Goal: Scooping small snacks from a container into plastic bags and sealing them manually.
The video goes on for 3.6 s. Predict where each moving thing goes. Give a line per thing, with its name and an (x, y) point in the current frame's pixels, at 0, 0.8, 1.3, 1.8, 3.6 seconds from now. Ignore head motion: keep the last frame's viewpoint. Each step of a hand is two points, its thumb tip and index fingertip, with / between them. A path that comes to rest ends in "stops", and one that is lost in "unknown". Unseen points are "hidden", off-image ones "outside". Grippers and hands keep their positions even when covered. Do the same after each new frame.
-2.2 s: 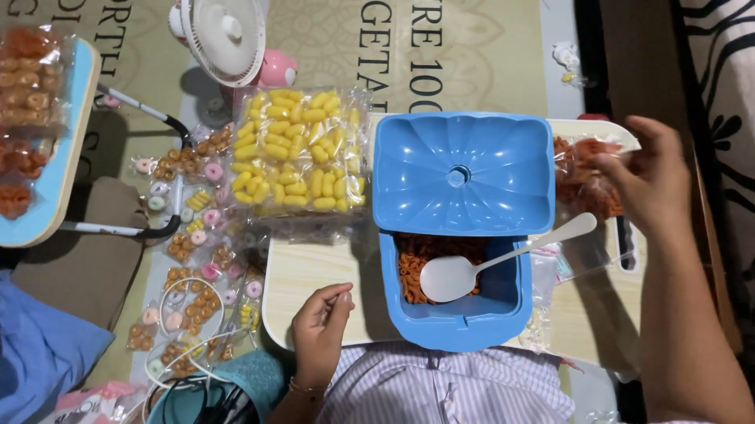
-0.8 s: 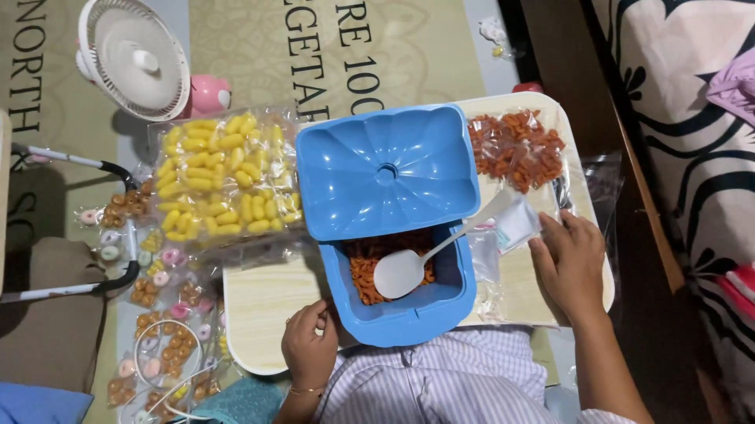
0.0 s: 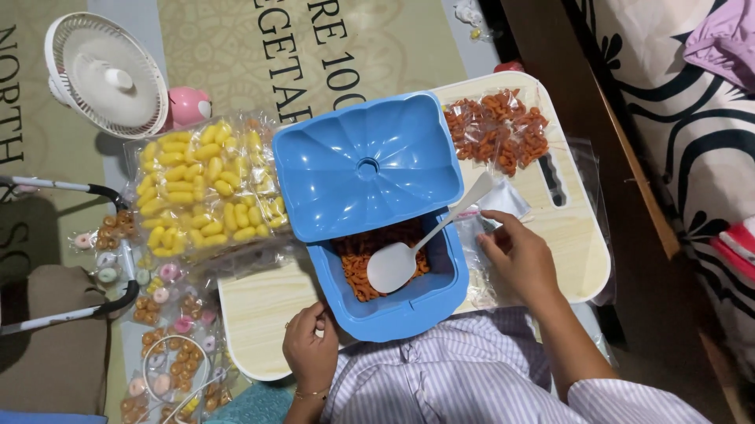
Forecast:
small clear zip bag: (495, 218) (569, 191) (513, 276) (506, 266) (532, 252)
left hand: (321, 315)/(328, 308) (321, 317)/(329, 311) (323, 321)/(330, 313) (327, 320)/(334, 315) (360, 359)/(389, 339)
right hand: (482, 239)/(482, 216) (550, 207)/(566, 177) (517, 271)/(500, 247) (493, 257)/(484, 237) (533, 331)/(538, 321)

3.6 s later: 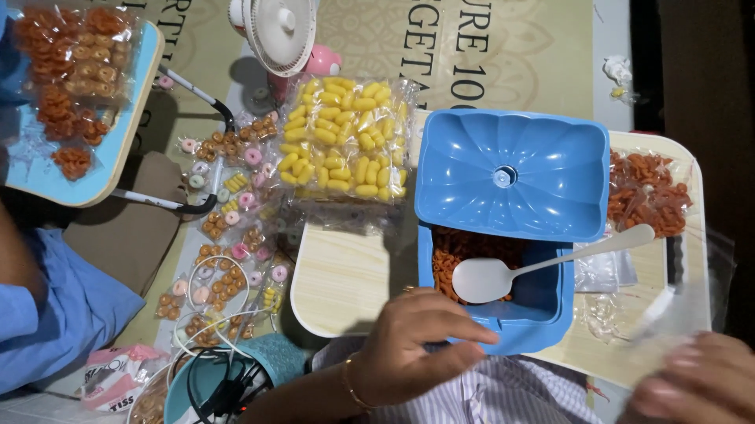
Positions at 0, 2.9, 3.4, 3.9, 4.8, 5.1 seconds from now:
small clear zip bag: (672, 320) (467, 249) (503, 259) (512, 312) (528, 298) (473, 255)
left hand: (476, 346)/(495, 341) (461, 267)/(442, 285) (499, 274)/(505, 277) (519, 323)/(516, 301) (497, 301)/(497, 291) (428, 270)/(430, 266)

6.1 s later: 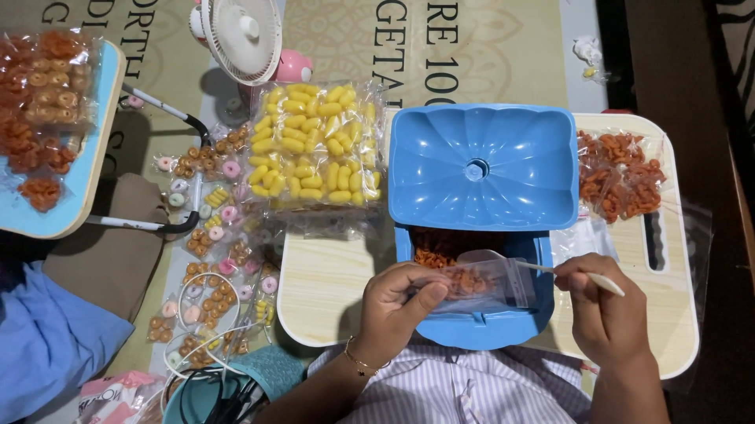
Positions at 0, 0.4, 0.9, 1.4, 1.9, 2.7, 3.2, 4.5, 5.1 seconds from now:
white plastic spoon: (531, 267) (531, 266) (536, 277) (540, 277) (550, 277) (560, 286) (537, 277) (594, 285) (644, 274)
small clear zip bag: (484, 285) (484, 283) (485, 284) (484, 283) (469, 266) (436, 257) (441, 261) (444, 256) (471, 259)
left hand: (441, 287)/(447, 283) (443, 285)/(449, 282) (445, 284)/(452, 280) (444, 285)/(453, 280) (430, 274)/(435, 266) (397, 262)/(403, 255) (405, 267)/(411, 261) (401, 257)/(401, 241) (447, 278)/(441, 252)
right hand: (577, 277)/(559, 273) (582, 273)/(564, 271) (609, 267)/(585, 276) (623, 259)/(604, 271) (647, 261)/(632, 275) (648, 294)/(622, 292) (619, 265)/(592, 274) (714, 282)/(689, 293) outside/(739, 326)

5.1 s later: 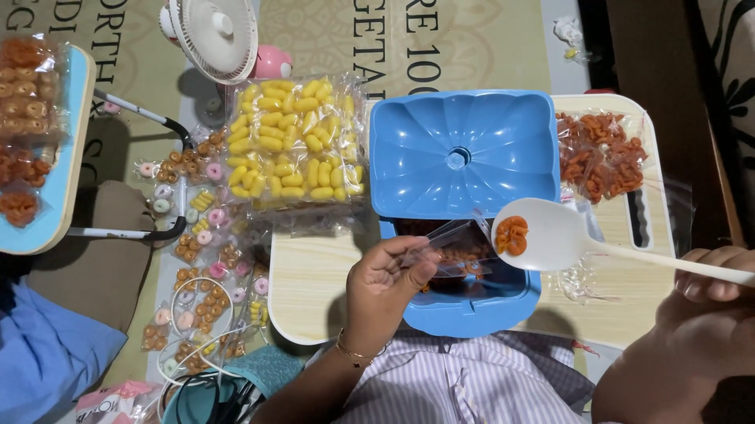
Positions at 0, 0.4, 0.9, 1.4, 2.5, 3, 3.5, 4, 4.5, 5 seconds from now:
white plastic spoon: (625, 252) (613, 253) (625, 245) (596, 243) (526, 273) (531, 268) (529, 260) (550, 258) (523, 266) (527, 254)
small clear zip bag: (455, 247) (455, 247) (465, 246) (472, 237) (471, 248) (467, 253) (462, 245) (453, 247) (457, 247) (460, 246)
left hand: (432, 268)/(425, 242) (441, 269)/(435, 241) (448, 262)/(444, 227) (453, 255)/(463, 220) (449, 268)/(455, 231) (455, 273)/(452, 232) (438, 257)/(444, 220) (418, 253)/(435, 223) (420, 244)/(439, 233) (423, 246)/(438, 233)
right hand: outside/(721, 297) outside/(722, 285) outside/(719, 292) outside/(735, 283) (594, 282)/(571, 284) (570, 291)/(553, 288) (593, 246)/(570, 259) (636, 256)/(615, 261) (579, 270)/(558, 274) (588, 256)/(566, 260)

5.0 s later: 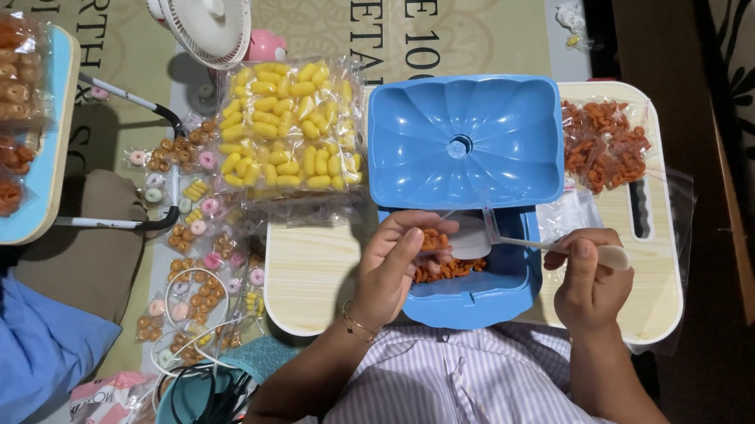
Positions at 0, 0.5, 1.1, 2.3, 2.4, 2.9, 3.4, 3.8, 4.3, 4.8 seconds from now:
white plastic spoon: (523, 243) (522, 247) (523, 247) (635, 243) (643, 252) (526, 264) (545, 271) (546, 272) (550, 272) (519, 258)
left hand: (417, 234)/(433, 221) (430, 245)/(435, 213) (430, 244)/(436, 217) (437, 252)/(432, 198) (440, 252)/(438, 204) (435, 248)/(443, 210) stops
right hand: (584, 244)/(562, 248) (587, 240)/(567, 247) (605, 224)/(584, 239) outside/(729, 311) (747, 298)/(710, 307) (572, 274)/(558, 275) (589, 285)/(579, 280) (587, 286)/(581, 285) (593, 282)/(589, 283) (561, 264)/(546, 267)

